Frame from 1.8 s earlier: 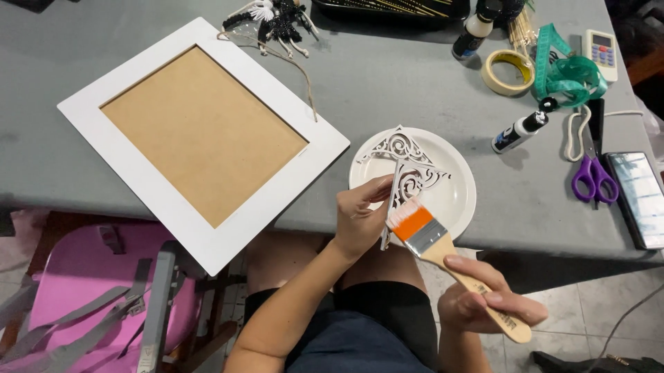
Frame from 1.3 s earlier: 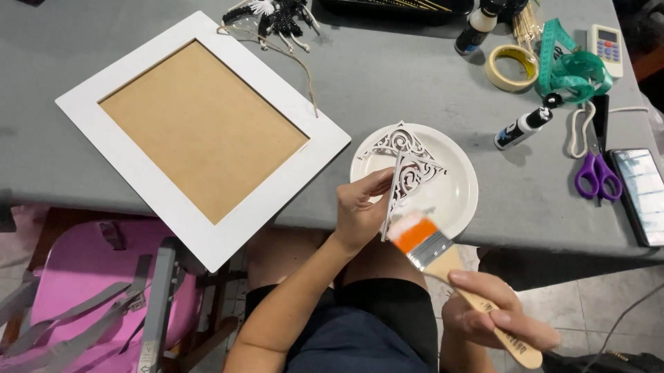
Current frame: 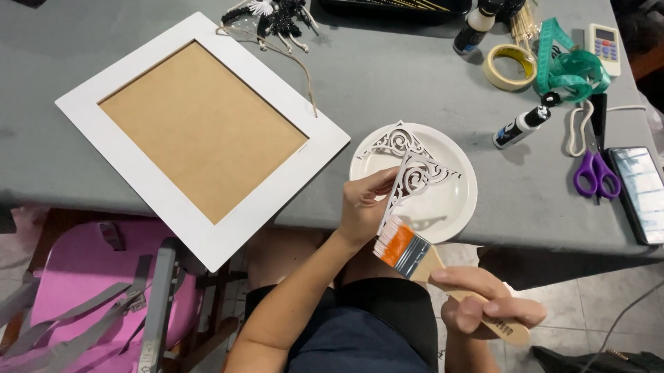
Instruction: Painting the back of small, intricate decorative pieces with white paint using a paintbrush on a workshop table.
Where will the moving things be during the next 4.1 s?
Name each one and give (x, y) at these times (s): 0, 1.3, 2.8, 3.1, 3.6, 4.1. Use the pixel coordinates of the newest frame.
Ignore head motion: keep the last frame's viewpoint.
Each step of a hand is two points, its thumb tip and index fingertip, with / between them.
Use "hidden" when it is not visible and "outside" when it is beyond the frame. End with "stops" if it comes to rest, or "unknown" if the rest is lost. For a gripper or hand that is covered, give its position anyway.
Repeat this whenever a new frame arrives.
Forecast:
wooden paintbrush with orange bristles: (436, 273) (431, 278) (462, 230) (487, 243) (463, 243) (465, 251)
left hand: (407, 192)/(408, 168) (406, 191)/(407, 168) (412, 205)/(418, 184) (410, 199)/(412, 177) (410, 197)/(413, 177) (408, 191)/(413, 176)
right hand: (474, 295)/(497, 305) (472, 305)/(491, 308) (501, 262)/(517, 249) (526, 294)/(543, 275) (487, 285)/(514, 284) (491, 288)/(511, 283)

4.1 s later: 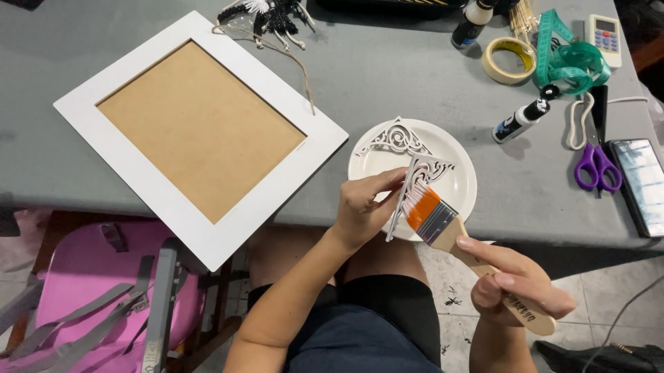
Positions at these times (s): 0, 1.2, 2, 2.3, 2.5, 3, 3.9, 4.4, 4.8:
wooden paintbrush with orange bristles: (464, 246) (464, 239) (463, 238) (458, 238) (468, 230) (470, 231) (482, 249) (472, 236) (468, 262)
right hand: (490, 282)/(511, 276) (485, 271)/(512, 280) (486, 276)/(514, 275) (482, 277)/(511, 279) (490, 272)/(519, 276) (494, 276)/(521, 271) (518, 298)/(531, 279) (510, 281)/(526, 268) (499, 291)/(525, 294)

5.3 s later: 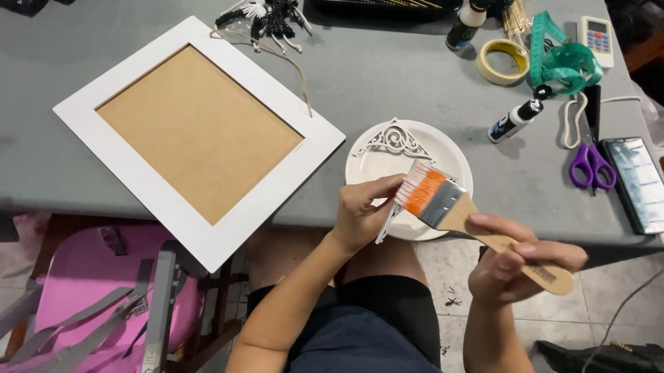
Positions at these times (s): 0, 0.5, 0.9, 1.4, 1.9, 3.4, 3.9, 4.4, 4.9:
wooden paintbrush with orange bristles: (467, 221) (442, 265) (454, 266) (492, 215) (471, 210) (473, 197) (502, 203) (508, 190) (467, 197)
white filigree corner ornament: (406, 190) (407, 182) (405, 182) (403, 192) (399, 186) (396, 186) (396, 186) (393, 186) (381, 182)
left hand: (404, 195)/(409, 176) (400, 195)/(403, 173) (398, 192)/(401, 171) (403, 203)/(407, 182) (399, 200)/(405, 176) (393, 201)/(397, 176) (387, 200)/(392, 174) (384, 197)/(391, 174) (375, 194)/(380, 168)
right hand: (518, 258)/(525, 243) (489, 297)/(500, 282) (502, 294)/(517, 286) (554, 256)/(556, 244) (516, 240)/(529, 231) (516, 221)/(528, 207) (555, 210)/(564, 209) (555, 206)/(567, 190) (501, 212)/(515, 201)

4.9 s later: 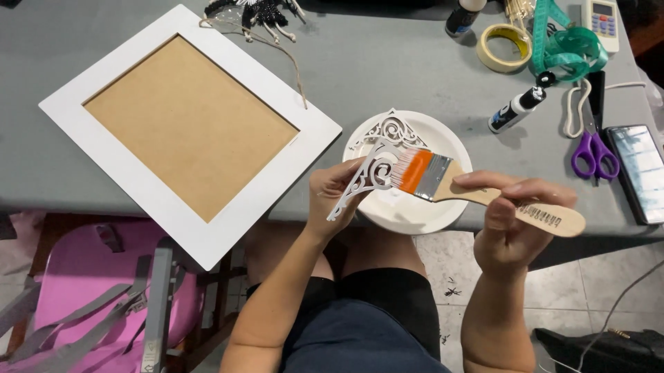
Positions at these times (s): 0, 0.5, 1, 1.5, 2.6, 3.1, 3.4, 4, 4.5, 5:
wooden paintbrush with orange bristles: (467, 188) (518, 201) (507, 198) (514, 196) (507, 186) (452, 214) (443, 212) (480, 212) (466, 218) (473, 222)
white filigree corner ornament: (378, 173) (377, 172) (376, 171) (373, 169) (350, 137) (342, 140) (342, 142) (346, 148) stops
left hand: (372, 186)/(377, 158) (370, 188)/(373, 163) (370, 184)/(371, 160) (367, 184)/(368, 159) (357, 151)/(355, 140) (344, 147)/(339, 140) (343, 149)/(339, 143) (348, 157)/(348, 154) (345, 161)/(348, 160) (345, 162)/(349, 159)
right hand: (503, 203)/(516, 191) (564, 197)/(577, 203) (553, 189)/(568, 201) (566, 196)/(582, 201) (537, 207)/(531, 195) (455, 226)/(463, 228) (446, 226)/(453, 229) (478, 252)/(496, 244) (460, 256)/(474, 246) (461, 258)/(474, 253)

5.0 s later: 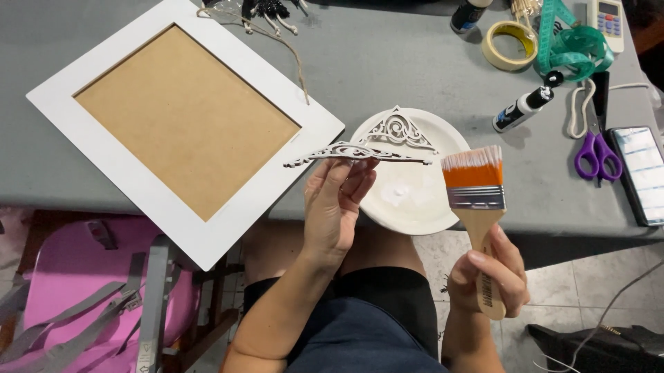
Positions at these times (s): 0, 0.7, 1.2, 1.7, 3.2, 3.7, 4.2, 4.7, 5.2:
wooden paintbrush with orange bristles: (479, 226) (496, 229) (462, 234) (456, 236) (448, 230) (470, 236) (495, 226) (498, 221) (556, 209)
white filigree corner ornament: (349, 153) (356, 158) (353, 182) (378, 209) (404, 224) (390, 216) (391, 225) (402, 238) (385, 221)
left hand: (350, 162)/(353, 159) (348, 168)/(357, 162) (359, 201)/(347, 192) (383, 217)/(364, 222) (408, 247)/(385, 244) (404, 236)/(376, 223) (397, 254)/(374, 237) (408, 258)/(386, 244) (384, 243)/(365, 220)
right hand: (467, 262)/(480, 257) (490, 260)/(502, 264) (448, 266)/(457, 262) (436, 264)/(444, 271) (427, 266)/(438, 263) (456, 272)/(464, 270) (497, 267)/(507, 262) (493, 276)/(511, 258) (628, 226)/(630, 204)

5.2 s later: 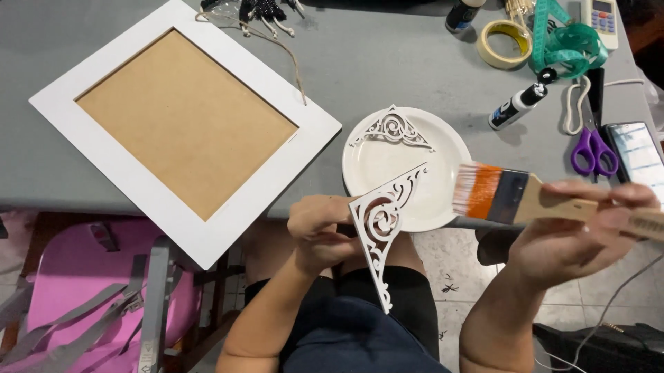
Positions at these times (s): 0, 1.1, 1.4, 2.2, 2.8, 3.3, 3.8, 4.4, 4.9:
wooden paintbrush with orange bristles: (550, 204) (493, 246) (440, 250) (424, 236) (422, 236) (428, 231) (446, 242) (437, 243) (436, 265)
white filigree corner ornament: (381, 219) (358, 165) (363, 166) (361, 171) (358, 171) (356, 171) (354, 168) stops
left hand: (380, 240)/(361, 218) (361, 183)/(357, 168) (363, 184)/(369, 177) (363, 190)/(361, 183) (362, 190)/(344, 188) (362, 188)/(354, 172) (357, 185)/(356, 173) (351, 181)/(350, 169) (346, 179)/(352, 170)
right hand: (620, 219)/(622, 198) (505, 292)/(526, 283) (429, 299)/(445, 283) (417, 275)/(419, 256) (424, 277)/(421, 258) (428, 270)/(427, 249) (449, 291)/(444, 268) (445, 288)/(437, 265) (453, 331)/(440, 291)

